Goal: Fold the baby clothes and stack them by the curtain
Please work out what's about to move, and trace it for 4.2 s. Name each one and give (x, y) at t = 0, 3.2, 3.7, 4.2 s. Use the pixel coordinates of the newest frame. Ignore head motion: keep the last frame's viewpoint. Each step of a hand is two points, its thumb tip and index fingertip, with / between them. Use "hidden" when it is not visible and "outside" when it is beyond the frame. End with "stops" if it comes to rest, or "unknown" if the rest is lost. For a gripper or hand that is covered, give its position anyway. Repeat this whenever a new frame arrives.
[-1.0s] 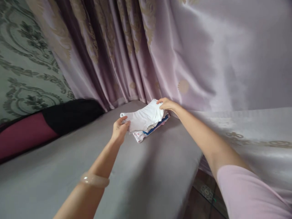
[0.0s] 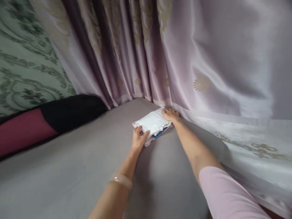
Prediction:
right hand: (163, 110)/(164, 110) outside outside unknown

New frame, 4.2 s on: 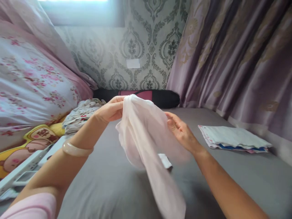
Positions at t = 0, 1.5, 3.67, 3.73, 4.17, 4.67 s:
white long-sleeved baby shirt: (146, 137) (161, 163) (167, 135) (168, 126) (169, 138) (167, 134)
left hand: (130, 102)/(133, 105) (145, 141)/(146, 142) (133, 100)/(130, 100) (130, 96)/(129, 93) (139, 108)/(139, 106) (131, 106)/(131, 104)
right hand: (166, 122)/(161, 115) (173, 149)/(173, 150) (214, 106)/(204, 102) (222, 102)/(209, 97) (200, 110)/(194, 106) (200, 111)/(194, 107)

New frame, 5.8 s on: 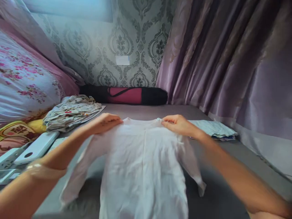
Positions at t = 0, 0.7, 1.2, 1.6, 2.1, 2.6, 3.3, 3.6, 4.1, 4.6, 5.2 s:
white long-sleeved baby shirt: (144, 167) (140, 154) (140, 141) (141, 143) (139, 141) (144, 138) (142, 137) stops
right hand: (162, 123)/(159, 124) (151, 121)/(151, 122) (150, 115)/(150, 115) (148, 115)/(148, 114) (148, 113)/(148, 113) (174, 134)/(178, 137) (183, 122)/(182, 122) (185, 124)/(181, 126) (159, 121)/(160, 119) (177, 127)/(178, 123) (170, 120)/(170, 118)

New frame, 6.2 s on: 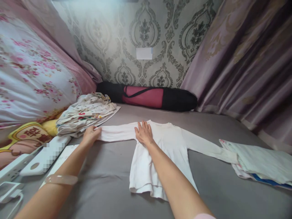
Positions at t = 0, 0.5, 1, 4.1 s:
left hand: (103, 127)/(100, 129) (104, 125)/(97, 129) (100, 131)/(87, 127) unknown
right hand: (135, 128)/(139, 122) (134, 129)/(138, 123) (172, 135)/(169, 133) (214, 209)/(209, 214)

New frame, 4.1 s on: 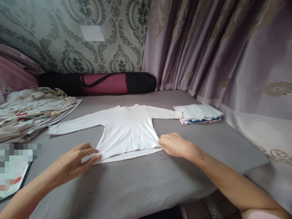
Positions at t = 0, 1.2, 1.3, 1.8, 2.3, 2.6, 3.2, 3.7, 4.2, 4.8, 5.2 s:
white long-sleeved baby shirt: (130, 131) (124, 131) (123, 131) (130, 131) (132, 131) (130, 131) (127, 130) (128, 131) stops
right hand: (164, 143)/(161, 148) (136, 153)/(135, 157) (120, 143)/(120, 148) (109, 140)/(107, 141) (101, 146)/(102, 134) (97, 162)/(95, 149) (136, 140)/(134, 129) (159, 152)/(152, 152) (169, 119)/(164, 118) (169, 114)/(164, 114) (156, 115)/(153, 114)

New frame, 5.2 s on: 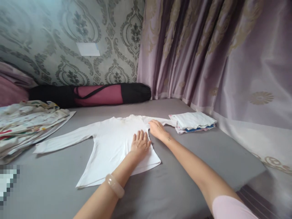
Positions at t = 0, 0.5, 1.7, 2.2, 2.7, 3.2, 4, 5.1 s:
left hand: (150, 141)/(147, 133) (156, 196)/(155, 169) (102, 149)/(105, 150) (109, 118)/(112, 118) (111, 117)/(110, 119) (113, 120)/(111, 119) (121, 145)/(120, 134) (162, 126)/(162, 125)
right hand: (151, 125)/(148, 124) (133, 149)/(132, 138) (135, 165)/(129, 166) (133, 113)/(131, 114) (132, 114)/(132, 114) (131, 118)/(130, 115) (127, 140)/(127, 131) (171, 118)/(170, 118)

